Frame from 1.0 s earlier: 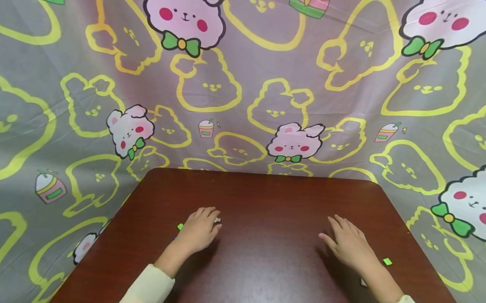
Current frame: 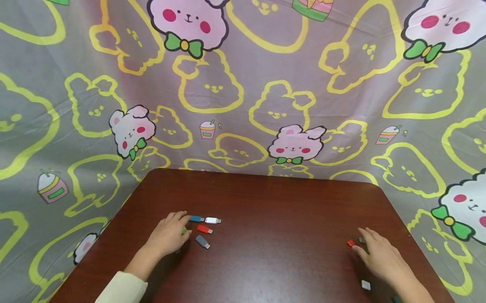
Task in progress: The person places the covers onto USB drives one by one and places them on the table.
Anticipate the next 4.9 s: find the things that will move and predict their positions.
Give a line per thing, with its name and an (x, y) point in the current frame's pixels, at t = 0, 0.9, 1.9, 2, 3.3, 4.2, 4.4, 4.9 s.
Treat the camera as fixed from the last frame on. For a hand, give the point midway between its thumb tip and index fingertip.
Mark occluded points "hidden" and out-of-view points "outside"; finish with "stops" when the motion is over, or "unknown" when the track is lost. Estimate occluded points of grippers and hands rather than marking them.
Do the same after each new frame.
green USB drive: (185, 231) (185, 231) (184, 231) (183, 230) (197, 231) (223, 234) (227, 235) (247, 235)
green USB cap: hidden hidden (388, 265) (388, 264) (372, 250) (339, 244) (336, 243) (317, 242)
left hand: (190, 226) (183, 233) (184, 235) (184, 235) (198, 235) (224, 239) (227, 238) (247, 239)
right hand: (356, 239) (384, 253) (389, 271) (388, 271) (369, 250) (339, 246) (335, 246) (316, 246)

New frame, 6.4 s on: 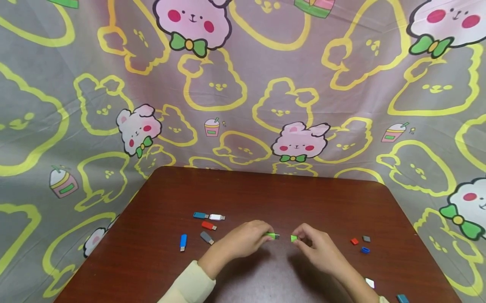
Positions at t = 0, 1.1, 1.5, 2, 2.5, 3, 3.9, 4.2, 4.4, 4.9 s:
green USB drive: (272, 236) (277, 237) (278, 237) (281, 235) (281, 233) (282, 237) (278, 240) stops
green USB cap: (294, 238) (288, 238) (287, 238) (286, 236) (287, 234) (287, 237) (287, 239) (285, 240) stops
left hand: (273, 240) (279, 240) (280, 241) (282, 239) (283, 237) (284, 240) (273, 241) stops

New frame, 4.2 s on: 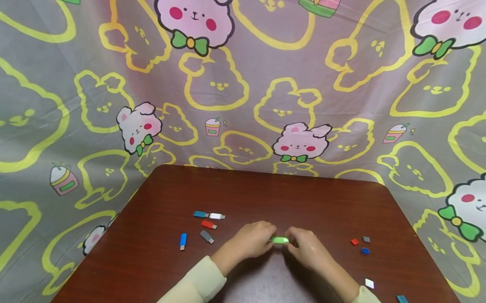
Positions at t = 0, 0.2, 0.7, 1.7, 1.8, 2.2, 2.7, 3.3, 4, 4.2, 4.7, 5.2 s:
left hand: (271, 242) (271, 241) (270, 241) (270, 244) (269, 244) (263, 243) (242, 235) (226, 231) (216, 228) (212, 228) (208, 226) (207, 227)
right hand: (287, 244) (287, 244) (288, 245) (286, 247) (286, 247) (288, 246) (306, 243) (321, 241) (335, 241) (342, 240) (354, 241) (356, 243)

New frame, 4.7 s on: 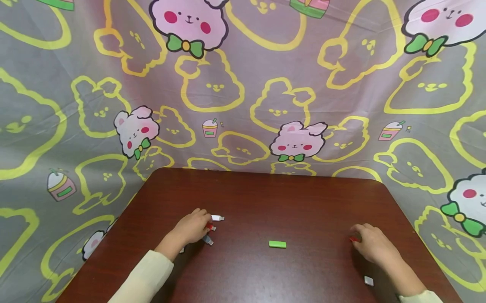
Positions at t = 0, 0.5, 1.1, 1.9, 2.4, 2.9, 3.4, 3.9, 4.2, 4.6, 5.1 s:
red USB drive: (210, 226) (210, 226) (209, 227) (210, 227) (224, 228) (239, 233) (248, 238) (250, 238) (256, 239) (264, 243) (271, 244)
red USB cap: (352, 241) (352, 241) (352, 239) (352, 239) (333, 232) (320, 236) (310, 238) (305, 240) (300, 241) (294, 244) (288, 246)
left hand: (207, 228) (207, 229) (208, 230) (209, 230) (222, 231) (235, 236) (243, 240) (246, 240) (251, 242) (259, 246) (267, 248)
right hand: (353, 239) (355, 241) (354, 241) (354, 242) (331, 236) (318, 237) (309, 239) (303, 241) (299, 244) (293, 247) (285, 249)

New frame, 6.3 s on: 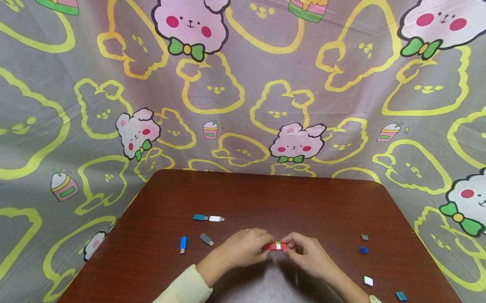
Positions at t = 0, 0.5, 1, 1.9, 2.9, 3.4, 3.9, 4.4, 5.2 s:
red USB drive: (273, 247) (273, 247) (274, 245) (276, 245) (277, 252) (277, 259) stops
red USB cap: (284, 247) (283, 247) (284, 245) (282, 245) (287, 253) (285, 259) (284, 262) stops
left hand: (270, 249) (270, 249) (271, 247) (273, 248) (270, 256) (270, 261) (271, 261) (268, 263) (267, 265)
right hand: (282, 250) (281, 250) (281, 249) (278, 249) (284, 258) (283, 262) stops

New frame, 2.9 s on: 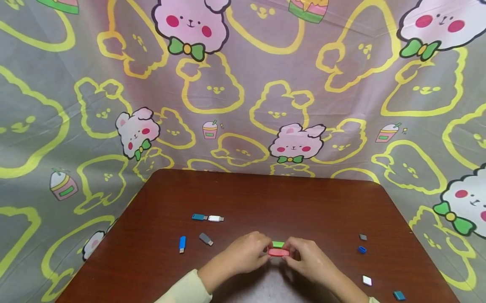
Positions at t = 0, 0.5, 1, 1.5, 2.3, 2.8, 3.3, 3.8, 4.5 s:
red USB drive: (276, 252) (276, 259) (276, 260) stops
red USB cap: (286, 252) (285, 259) (284, 261) stops
left hand: (270, 255) (269, 261) (270, 261) (267, 262) (266, 264) (252, 253) (237, 248) (226, 245) (213, 242)
right hand: (283, 257) (282, 261) (282, 263) (283, 264) (284, 264) (303, 249) (317, 244) (335, 236) (351, 232)

